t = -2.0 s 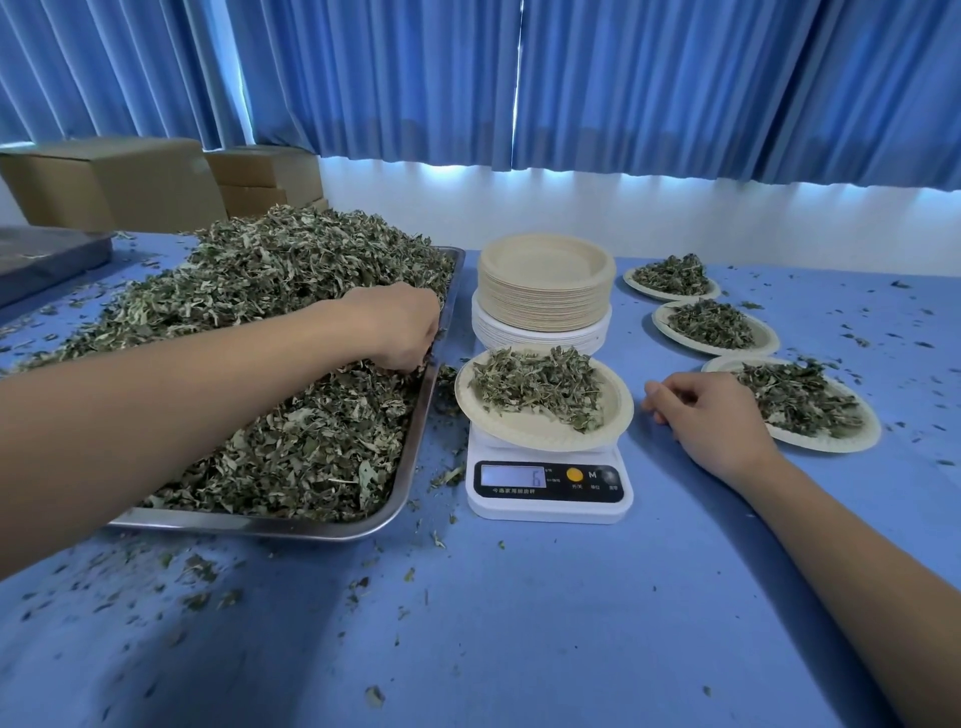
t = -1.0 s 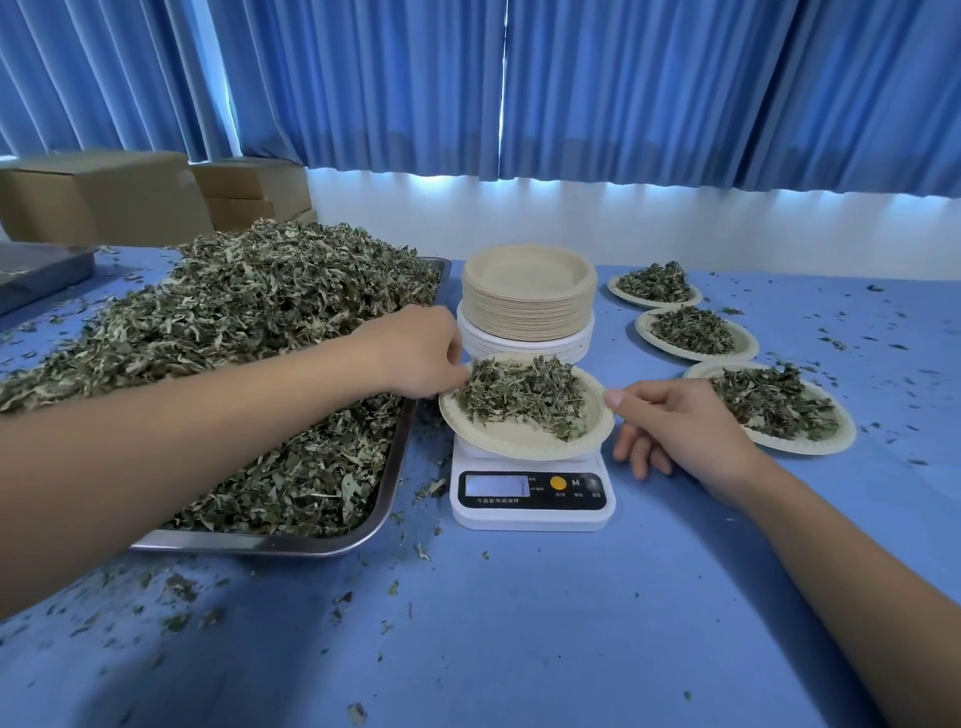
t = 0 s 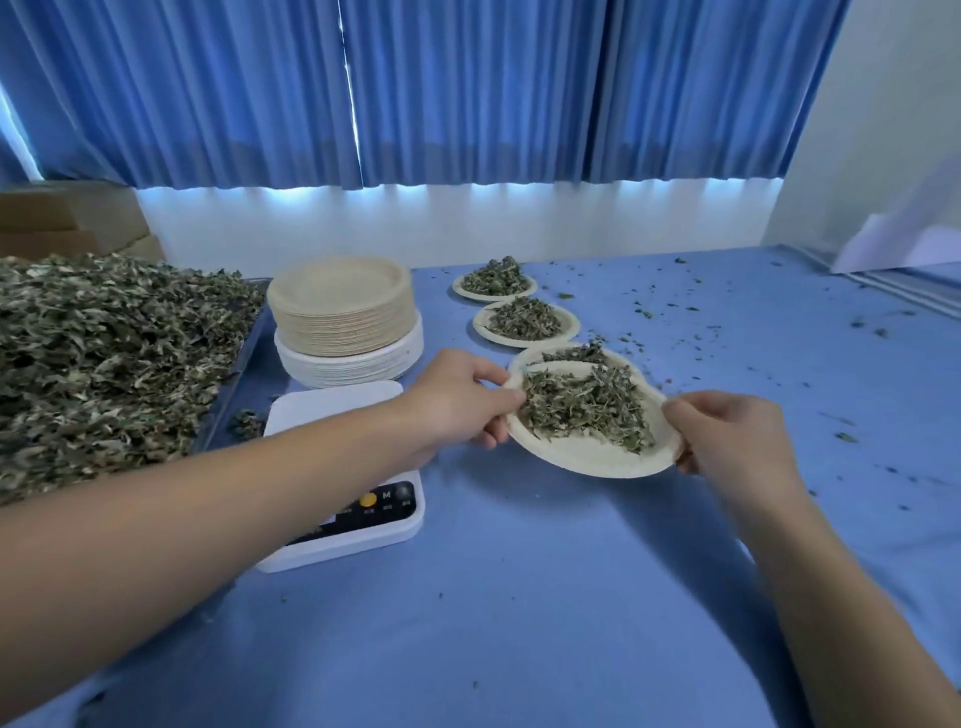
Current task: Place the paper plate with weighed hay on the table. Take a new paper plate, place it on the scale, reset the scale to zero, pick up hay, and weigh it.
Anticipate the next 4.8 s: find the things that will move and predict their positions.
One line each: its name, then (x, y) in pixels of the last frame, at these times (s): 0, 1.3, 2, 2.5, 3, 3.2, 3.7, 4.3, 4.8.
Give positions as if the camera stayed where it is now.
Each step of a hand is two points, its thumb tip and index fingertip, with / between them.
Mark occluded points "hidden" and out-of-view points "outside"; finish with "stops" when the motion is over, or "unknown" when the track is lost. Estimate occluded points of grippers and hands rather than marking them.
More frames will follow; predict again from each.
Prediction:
beige paper plate with hay: (592, 419) (658, 454) stops
beige paper plate: (339, 285) (339, 285) (339, 285) (331, 282) (328, 273) (327, 267) (317, 347) (329, 423) (329, 423)
left hand: (520, 397)/(510, 388) (564, 427)/(556, 436) (271, 296)/(281, 286) (310, 303)/(316, 302) (309, 294)/(318, 285) (299, 277)/(311, 273) (280, 399)/(301, 385) (225, 396)/(254, 381) (186, 441)/(211, 427)
right hand: (674, 416)/(654, 420) (667, 388)/(645, 409) (326, 296)/(325, 298) (329, 302)/(330, 314) (322, 281)/(327, 290) (319, 263)/(321, 272) (321, 389)/(334, 385) (441, 350)/(431, 363) (428, 332)/(389, 383)

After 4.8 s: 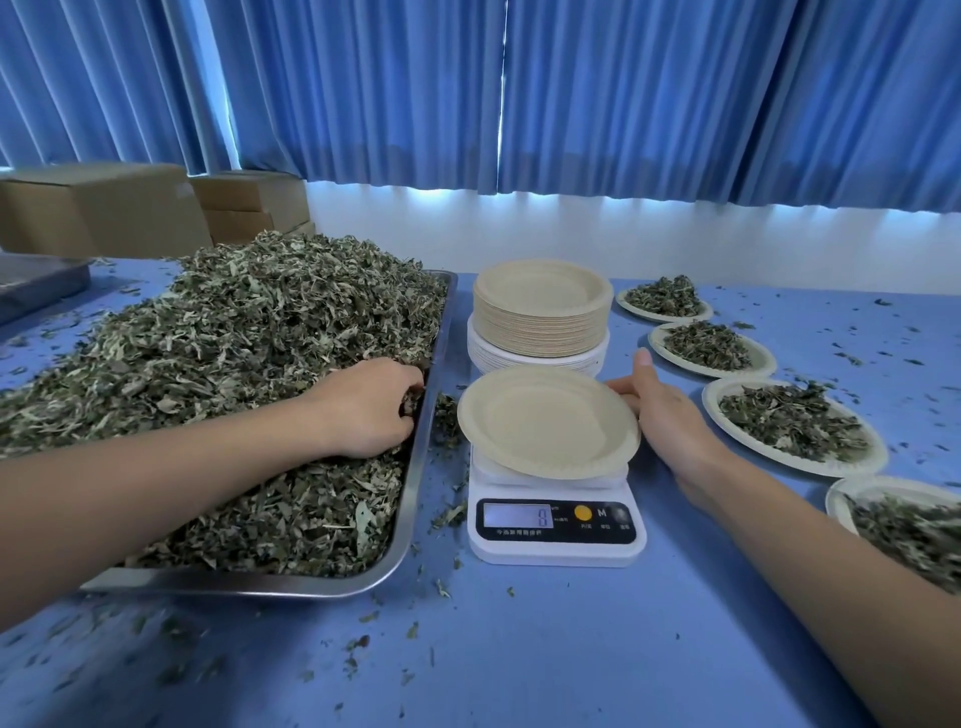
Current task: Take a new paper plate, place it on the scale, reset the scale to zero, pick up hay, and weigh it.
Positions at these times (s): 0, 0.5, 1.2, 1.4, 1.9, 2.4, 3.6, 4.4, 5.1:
handful of dried hay: hidden hidden (401, 404) (403, 380) (404, 343) (390, 374) (530, 415) stops
handful of dried hay: hidden hidden hidden hidden hidden hidden hidden (421, 385) (398, 353)
left hand: (404, 415)/(420, 405) (406, 430)/(432, 400) (387, 418)/(407, 404) (392, 393)/(411, 375) (405, 330)/(408, 308) (391, 378)/(414, 343) (546, 351)/(537, 351) (400, 400)/(424, 371) (377, 358)/(391, 359)
right hand: (646, 346)/(591, 392) (680, 355)/(635, 406) (667, 355)/(620, 405) (673, 355)/(628, 403) (666, 357)/(626, 406) (663, 356)/(624, 407) (661, 360)/(623, 408) (659, 361)/(624, 408) (639, 384)/(621, 411)

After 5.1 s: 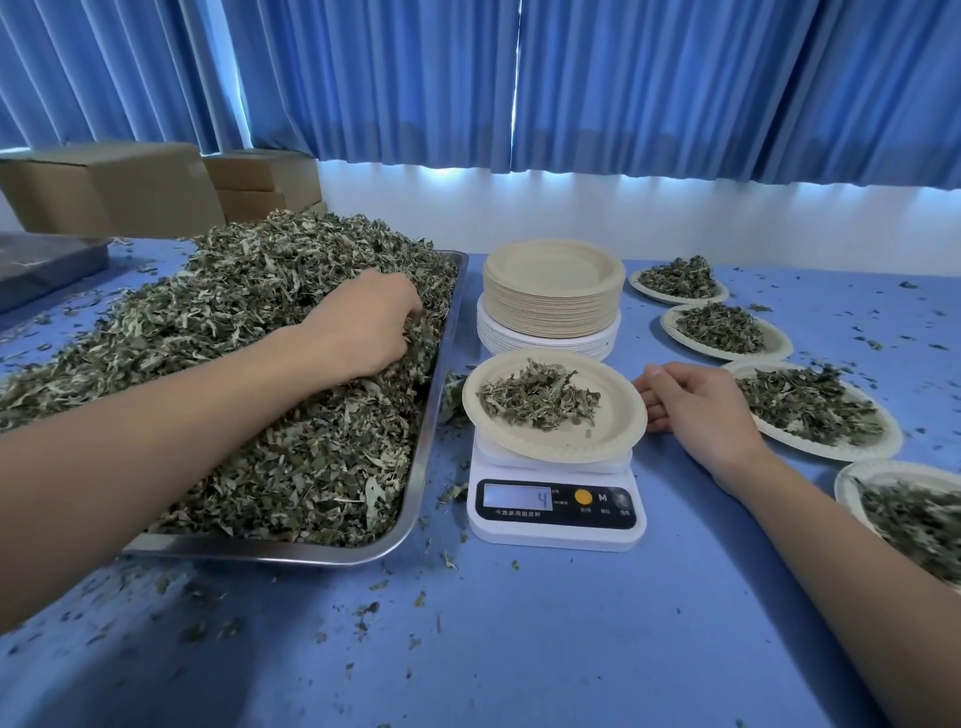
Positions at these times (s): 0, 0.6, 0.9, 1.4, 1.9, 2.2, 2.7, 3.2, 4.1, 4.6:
handful of dried hay: (408, 333) (563, 373) (579, 379) hidden hidden hidden hidden hidden hidden hidden
handful of dried hay: hidden hidden hidden hidden (392, 374) (394, 367) (427, 307) (548, 401) (562, 413) hidden
left hand: (387, 338)/(401, 339) (551, 378)/(563, 336) (442, 363)/(469, 328) (396, 408)/(397, 390) (392, 368)/(399, 357) (417, 361)/(423, 346) (415, 292)/(431, 279) (583, 384)/(582, 368) (411, 379)/(417, 376) (404, 395)/(401, 388)

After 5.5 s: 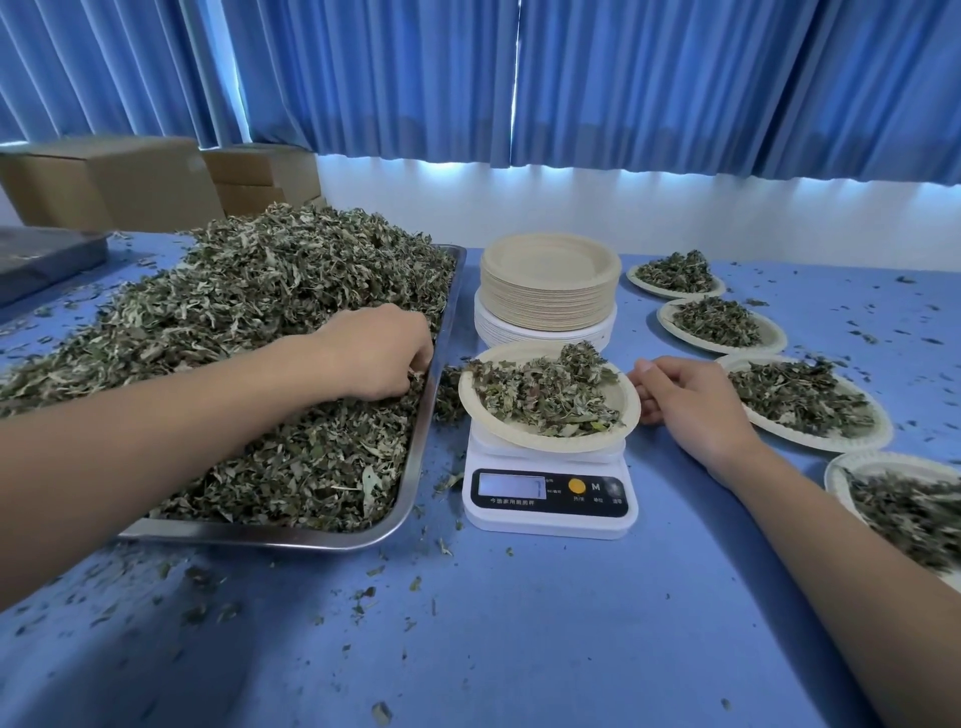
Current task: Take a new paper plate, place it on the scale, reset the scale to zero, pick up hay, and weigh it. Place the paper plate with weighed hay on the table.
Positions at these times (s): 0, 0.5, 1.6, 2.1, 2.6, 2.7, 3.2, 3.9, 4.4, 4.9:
beige paper plate: (550, 396) (550, 396) (781, 296) (806, 281) (775, 290) stops
beige paper plate: (551, 261) (551, 261) (551, 261) (551, 261) (551, 261) (551, 261) (551, 261) (541, 254) (549, 237) (546, 266)
left hand: (394, 371)/(420, 367) (488, 369)/(483, 361) (737, 267)/(716, 274) (737, 248)/(741, 251) (738, 245)/(737, 252) (742, 229)/(748, 233) (555, 221)/(566, 237) (520, 265)/(517, 287) (545, 239)/(553, 243) (549, 295)/(554, 298)
right hand: (641, 362)/(622, 388) (623, 377)/(642, 408) (841, 297)/(853, 308) (850, 296)/(856, 303) (828, 280)/(840, 284) (791, 248)/(794, 260) (572, 239)/(569, 248) (543, 277)/(542, 290) (561, 237)/(556, 247) (569, 284)/(573, 299)

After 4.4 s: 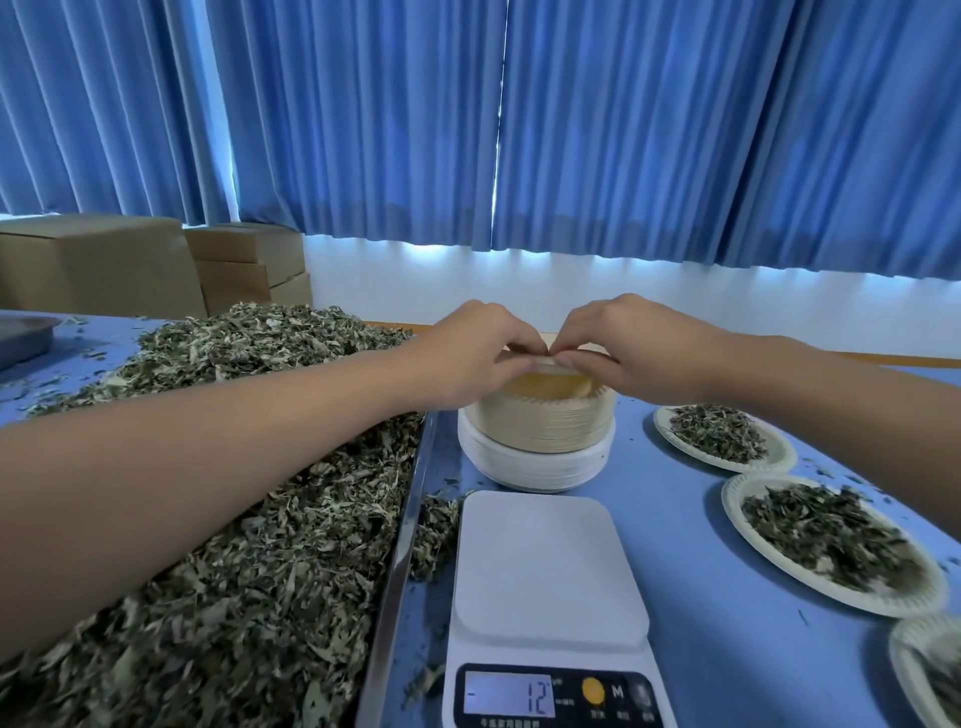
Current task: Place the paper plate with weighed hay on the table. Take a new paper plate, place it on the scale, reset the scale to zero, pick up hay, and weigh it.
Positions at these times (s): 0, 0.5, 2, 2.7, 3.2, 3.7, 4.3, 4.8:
beige paper plate: (544, 353) (545, 398) (547, 550) stops
handful of dried hay: hidden hidden (386, 490) (378, 436) (532, 541) stops
handful of dried hay: hidden hidden hidden hidden hidden hidden (373, 468) (396, 469)
left hand: (540, 358)/(548, 360) (552, 438)/(556, 436) (365, 520)/(384, 478) (352, 449)/(379, 413) (520, 544)/(533, 477) (340, 564)/(353, 521) (381, 478)/(378, 461) (420, 456)/(416, 427)
right hand: (558, 356)/(552, 364) (576, 428)/(578, 437) (673, 498)/(658, 544) stops

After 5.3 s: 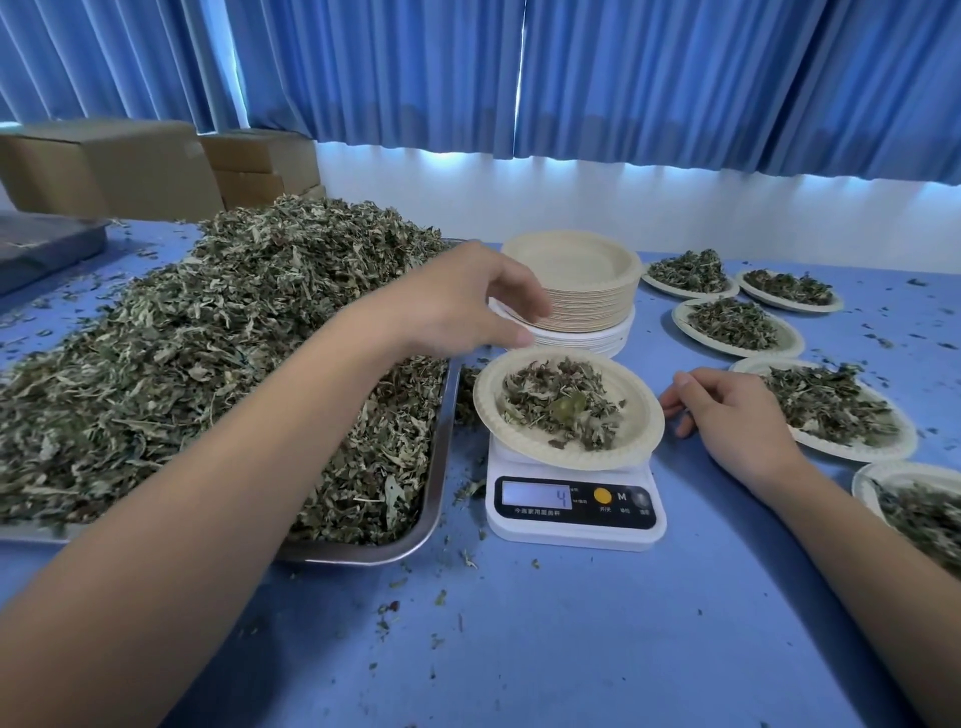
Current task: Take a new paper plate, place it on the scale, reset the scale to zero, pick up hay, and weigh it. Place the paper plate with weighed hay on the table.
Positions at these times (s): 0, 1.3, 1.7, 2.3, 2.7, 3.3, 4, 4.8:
beige paper plate: (569, 407) (569, 407) (569, 407) (569, 407) (569, 407) (566, 407) (834, 353) (849, 334)
handful of dried hay: hidden (391, 335) (471, 313) (553, 365) (553, 365) hidden hidden hidden
left hand: (529, 344)/(547, 317) (390, 330)/(402, 305) (479, 328)/(482, 308) (437, 384)/(436, 342) (389, 378)/(393, 375) (522, 360)/(499, 359) (757, 338)/(756, 334) (809, 289)/(802, 297)
right hand: (679, 374)/(662, 408) (678, 374)/(661, 408) (678, 374)/(663, 408) (676, 374)/(661, 408) (679, 375)/(663, 408) (648, 377)/(646, 390) (908, 349)/(926, 370) (917, 324)/(923, 326)

